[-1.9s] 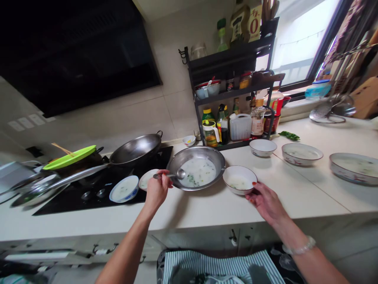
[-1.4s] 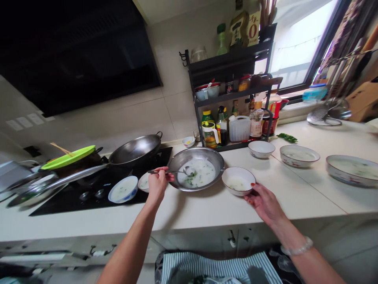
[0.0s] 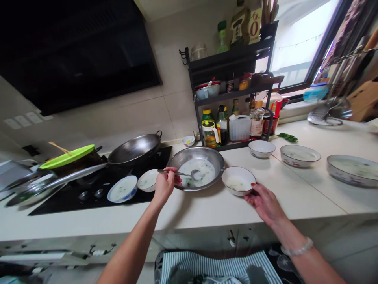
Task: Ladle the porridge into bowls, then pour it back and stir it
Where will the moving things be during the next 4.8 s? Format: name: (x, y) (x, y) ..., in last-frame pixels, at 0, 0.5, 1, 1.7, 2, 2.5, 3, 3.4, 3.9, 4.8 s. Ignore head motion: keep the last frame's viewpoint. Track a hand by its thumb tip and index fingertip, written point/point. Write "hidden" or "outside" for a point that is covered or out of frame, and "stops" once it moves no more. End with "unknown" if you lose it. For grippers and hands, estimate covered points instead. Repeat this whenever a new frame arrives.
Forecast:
metal ladle: (184, 174) (187, 176) (184, 173) (184, 170) (184, 170) (184, 170) (185, 170) (188, 166) (217, 171) (188, 166)
left hand: (175, 171)/(177, 170) (174, 171)/(176, 170) (167, 170)/(171, 169) (166, 167)/(170, 166) (166, 166)/(170, 166) (167, 167)/(171, 166) (167, 166)/(171, 166) (172, 162)/(175, 161) (204, 164)/(205, 166) (172, 164)/(175, 164)

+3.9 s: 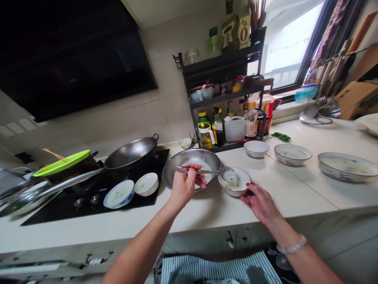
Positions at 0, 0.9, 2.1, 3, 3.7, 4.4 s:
metal ladle: (211, 172) (183, 168) (172, 173) (174, 172) (175, 171) (190, 165)
left hand: (198, 166)/(200, 167) (168, 167)/(171, 166) (157, 171)/(161, 170) (158, 170)/(162, 169) (160, 169)/(163, 168) (173, 162)/(177, 161)

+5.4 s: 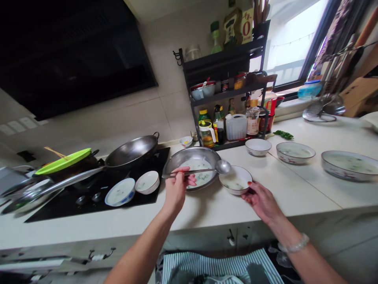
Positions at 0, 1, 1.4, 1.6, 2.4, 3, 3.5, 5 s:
metal ladle: (204, 170) (177, 177) (175, 175) (174, 173) (175, 172) (175, 172) (177, 172) (206, 171)
left hand: (185, 171)/(189, 169) (161, 175)/(164, 173) (159, 173)/(162, 171) (158, 171)/(161, 170) (158, 170)/(162, 169) (158, 169)/(162, 169) (160, 168)/(164, 167) (186, 167)/(189, 166)

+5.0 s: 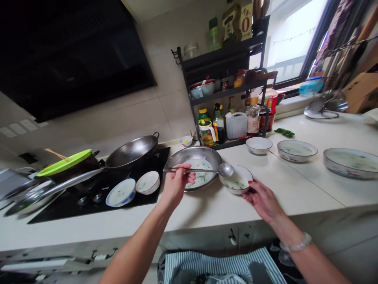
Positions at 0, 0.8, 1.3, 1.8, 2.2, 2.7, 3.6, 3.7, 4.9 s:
metal ladle: (206, 170) (184, 176) (180, 174) (179, 173) (179, 173) (191, 166) (193, 166) (186, 168) (181, 172)
left hand: (186, 167)/(189, 166) (172, 172)/(174, 172) (163, 171)/(166, 171) (162, 170)/(165, 169) (163, 170)/(165, 169) (173, 163)/(176, 162) (176, 167)/(179, 165) (171, 168)/(173, 166) (164, 170)/(167, 168)

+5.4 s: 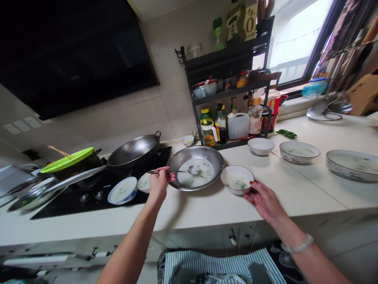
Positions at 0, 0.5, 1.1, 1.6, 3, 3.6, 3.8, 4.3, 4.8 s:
metal ladle: (180, 171) (181, 175) (188, 175) (187, 175) (197, 164) (220, 182) (207, 170) (172, 178) (176, 178)
left hand: (166, 170)/(168, 168) (170, 172)/(172, 171) (181, 172)/(182, 171) (172, 171)/(174, 170) (178, 159)/(181, 158) (212, 192)/(218, 191) (189, 172)/(193, 170) (165, 177)/(166, 176) (161, 175)/(163, 173)

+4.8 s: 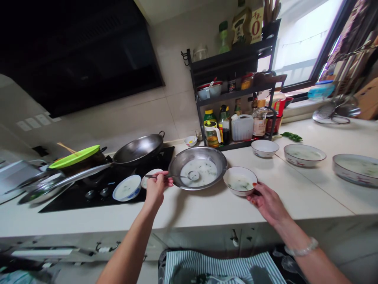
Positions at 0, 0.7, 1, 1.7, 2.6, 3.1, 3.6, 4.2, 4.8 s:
metal ladle: (180, 177) (180, 174) (183, 175) (216, 173) (188, 169) (192, 170) (186, 171) stops
left hand: (165, 174)/(167, 172) (165, 172)/(168, 171) (167, 171)/(170, 171) (205, 168)/(206, 169) (178, 167)/(180, 166) (183, 169)/(184, 168) (171, 169)/(174, 167) stops

